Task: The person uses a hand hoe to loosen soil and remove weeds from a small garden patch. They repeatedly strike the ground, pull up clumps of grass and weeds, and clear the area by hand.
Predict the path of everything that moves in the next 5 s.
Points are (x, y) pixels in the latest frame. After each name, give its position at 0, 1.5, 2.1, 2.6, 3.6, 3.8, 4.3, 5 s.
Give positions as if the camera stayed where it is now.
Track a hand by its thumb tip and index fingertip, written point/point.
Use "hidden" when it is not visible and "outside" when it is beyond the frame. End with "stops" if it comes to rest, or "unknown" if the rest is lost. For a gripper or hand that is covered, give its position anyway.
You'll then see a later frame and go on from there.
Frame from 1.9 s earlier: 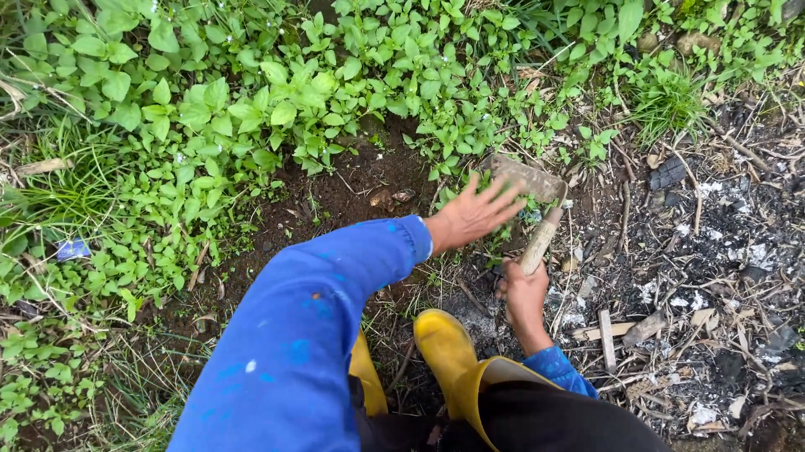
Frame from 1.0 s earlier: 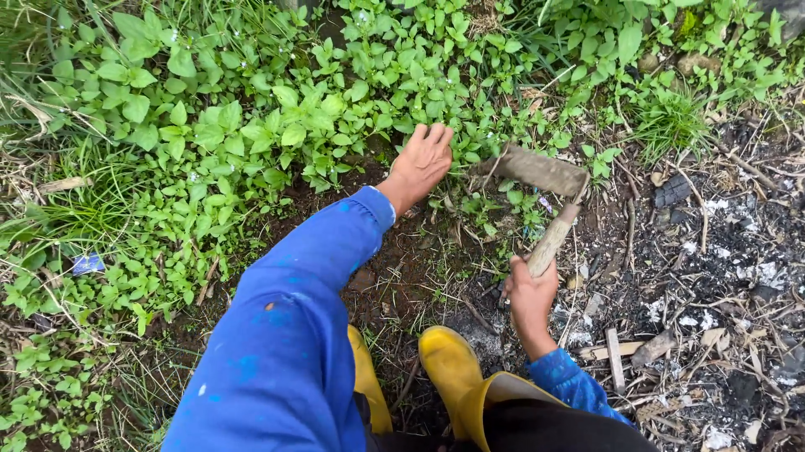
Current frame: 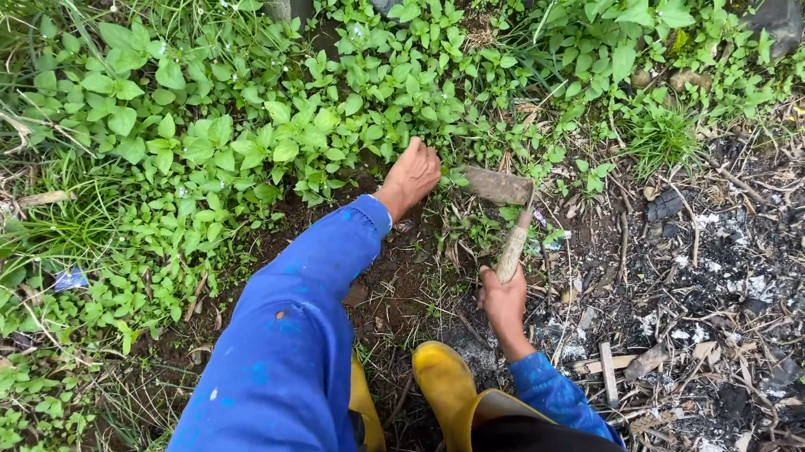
hand hoe with wooden handle: (523, 211) (518, 182) (520, 177) (509, 191) (512, 177) (510, 152) (502, 153) (498, 152)
bunch of small-leaved green weeds: (443, 136) (415, 124) stops
left hand: (426, 177)/(418, 169) (424, 179)/(417, 176) (423, 180)/(415, 176) (423, 190)/(417, 186) (372, 184)/(379, 168) (377, 191)/(388, 170) (386, 192)/(389, 175) (382, 190)/(387, 179)
right hand: (486, 266)/(494, 269) (481, 236)/(488, 230) (485, 230)/(489, 227) (475, 246)/(482, 246) (471, 232)/(478, 227) (472, 208)/(485, 198) (462, 209)/(472, 199) (466, 212)/(475, 203)

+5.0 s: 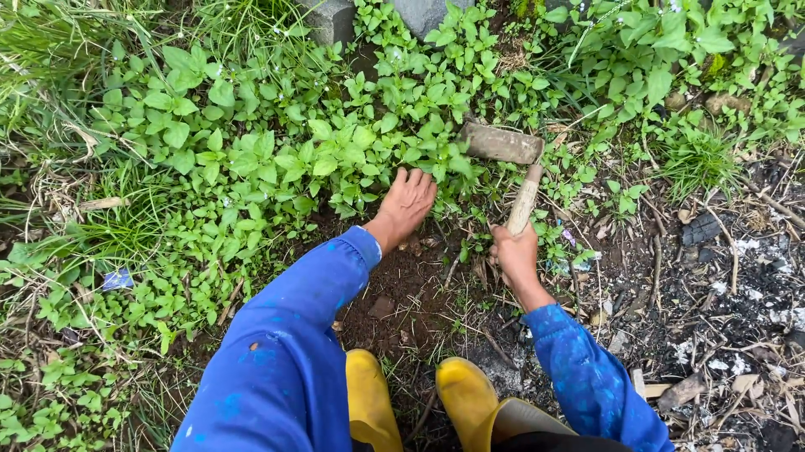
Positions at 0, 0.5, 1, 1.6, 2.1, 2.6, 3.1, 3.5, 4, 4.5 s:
hand hoe with wooden handle: (533, 171) (532, 159) (531, 189) (535, 186) (525, 207) (541, 224) (571, 223) (561, 237) (567, 239) (609, 243)
bunch of small-leaved green weeds: (443, 153) (456, 154) (463, 175) (463, 191) (454, 244) (435, 256) (458, 272) (470, 278) (471, 284) (479, 262)
left hand: (415, 204)/(420, 193) (446, 171)/(466, 125) (443, 172)/(433, 172) (431, 185)/(429, 181) (426, 235)/(428, 235) (410, 238)/(412, 236) (439, 251)/(442, 250) (449, 266)/(448, 265) (452, 270)/(450, 270) (454, 250)/(491, 218)
right hand: (499, 229)/(507, 221) (500, 216)/(511, 206) (501, 249)/(509, 240) (502, 240)/(506, 235) (489, 265)/(495, 258) (499, 276)/(507, 275) (521, 274)/(527, 270) (520, 291)/(525, 287) (523, 291)/(527, 288) (551, 289)/(559, 284)

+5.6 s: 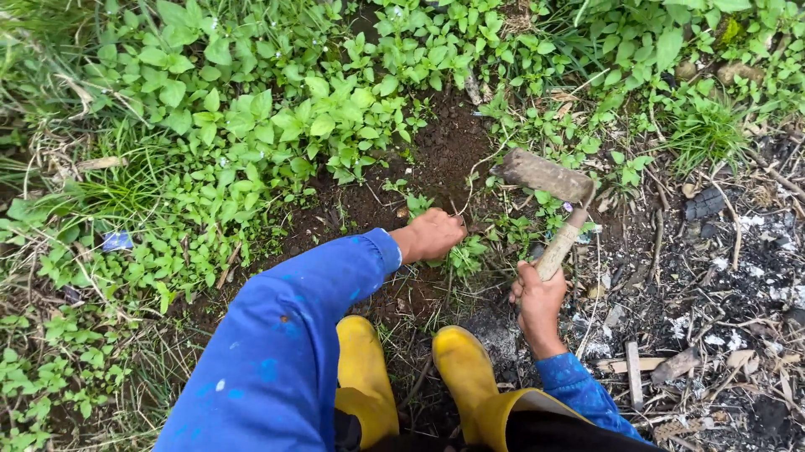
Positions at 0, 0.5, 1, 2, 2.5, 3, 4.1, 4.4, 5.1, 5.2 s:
hand hoe with wooden handle: (577, 215) (498, 214) (500, 212) (498, 211) (414, 129) (434, 156) (391, 140) (390, 139) (416, 137) (410, 131)
bunch of small-leaved green weeds: (463, 255) (391, 181) (390, 153) (388, 159) (349, 183) (348, 177) (336, 178) (338, 182) (333, 199) (330, 199)
broad-leaved weed plant: (333, 108) (333, 108) (306, 111) (287, 125) (264, 137) (259, 122) stops
left hand: (447, 238)/(446, 243) (373, 161)/(379, 154) (368, 142)/(364, 134) (371, 152)/(363, 145) (308, 150)/(303, 153) (327, 161)/(338, 150) (315, 167)/(317, 161) (318, 174)/(319, 171) (316, 184)/(311, 183) (313, 186)/(308, 184)
right hand: (523, 263)/(533, 262) (465, 272)/(474, 271) (461, 266)/(472, 267) (463, 262)/(473, 265) (398, 197)/(411, 192) (399, 221)/(409, 218) (384, 210)/(395, 202) (385, 213)/(399, 202) (395, 210)/(405, 201) (393, 206)/(402, 199)

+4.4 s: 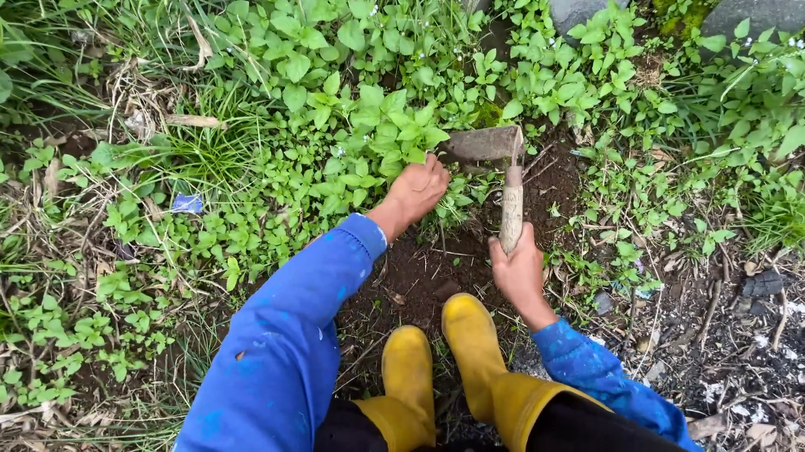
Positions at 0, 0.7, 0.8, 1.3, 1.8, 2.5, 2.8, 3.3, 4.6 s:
hand hoe with wooden handle: (513, 173) (550, 180) (546, 173) (523, 200) (507, 202) (528, 160) (519, 166) (485, 168) (485, 191)
bunch of small-leaved green weeds: (449, 203) (439, 219) (439, 219) (412, 240) (394, 244) (391, 235) (403, 229) (424, 211) (395, 253)
broad-leaved weed plant: (398, 128) (398, 128) (398, 128) (398, 128) (398, 128) (398, 128) (398, 128) (369, 140) (342, 192)
left hand: (428, 191)/(427, 187) (422, 200)/(415, 197) (421, 201)/(414, 198) (392, 228)/(390, 224) (366, 231)/(365, 233) (366, 225)/(370, 222) (374, 219)/(379, 214) (408, 181)/(433, 151) (365, 248)/(370, 231)
right hand: (492, 245)/(507, 236) (510, 246)/(521, 239) (508, 242)/(518, 236) (496, 264)/(505, 258) (490, 268)/(496, 263) (489, 223)/(497, 220) (484, 231)/(495, 227) (462, 229)/(471, 227) (467, 254)/(475, 250)

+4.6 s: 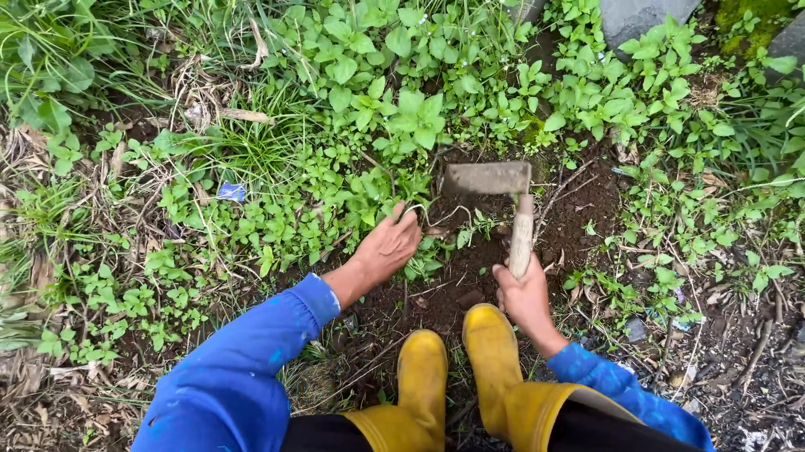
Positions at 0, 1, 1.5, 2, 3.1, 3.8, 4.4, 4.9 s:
hand hoe with wooden handle: (523, 202) (509, 215) (551, 209) (537, 204) (495, 221) (501, 194) (542, 194) (508, 142)
bunch of small-leaved green weeds: (425, 255) (441, 253) (448, 247) (417, 287) (424, 256) (397, 262) (425, 215) (430, 190)
broad-leaved weed plant: (380, 191) (373, 199) (373, 199) (365, 225) hidden hidden hidden hidden
left hand: (396, 247)/(402, 231) (404, 223)/(467, 194) (424, 233)/(424, 224) (394, 268)/(397, 261) (398, 251)/(391, 248) (369, 254)/(369, 252) (419, 183)/(429, 173) (413, 175)/(405, 169)
right hand: (498, 264)/(507, 261) (487, 274)/(494, 271) (512, 268)/(520, 266) (502, 269)/(510, 267) (478, 279)/(485, 278) (476, 261)/(483, 258) (497, 252)/(507, 249) (479, 207)/(486, 203)

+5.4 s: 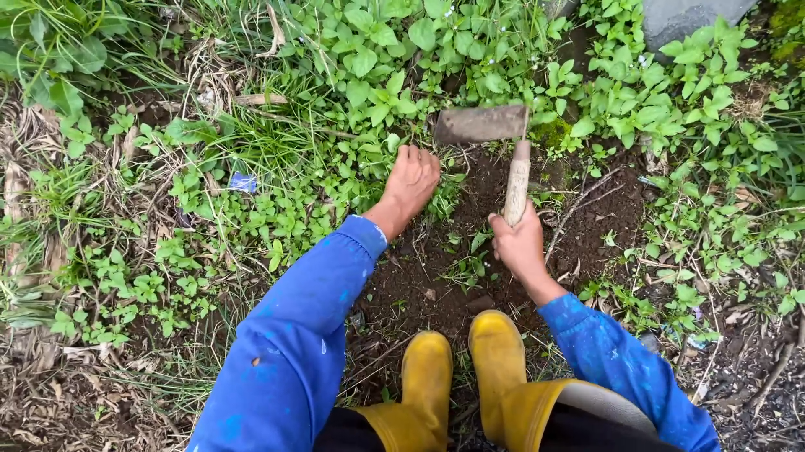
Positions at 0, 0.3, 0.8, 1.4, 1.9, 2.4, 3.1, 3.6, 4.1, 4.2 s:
hand hoe with wooden handle: (521, 151) (515, 153) (510, 196) (500, 172) (508, 153) (501, 147) (481, 188) (485, 200) (497, 190) (477, 201)
bunch of small-leaved green weeds: (443, 195) (442, 198) (434, 218) (413, 238) (415, 239) (416, 239) (417, 235) (422, 225) (376, 284) (375, 287)
thin brown stick: (312, 127) (312, 127) (312, 127) (312, 127) (312, 127) (312, 127) (312, 127) (312, 127) (274, 199) (272, 207)
left hand: (424, 179)/(419, 173) (422, 179)/(420, 171) (410, 200)/(413, 191) (390, 228)/(390, 223) (392, 227)/(392, 223) (394, 224)/(392, 222) (391, 221)/(403, 201) (399, 219)/(397, 209) (345, 281)/(353, 270) (348, 289)/(353, 275)
right hand: (494, 218)/(503, 208) (492, 220)/(502, 208) (485, 260)/(490, 255) (477, 235)/(483, 228) (475, 216)/(485, 213) (470, 213)/(478, 209) (466, 253)/(473, 248) (470, 263)/(473, 259) (473, 262)/(478, 256) (464, 270)/(469, 264)

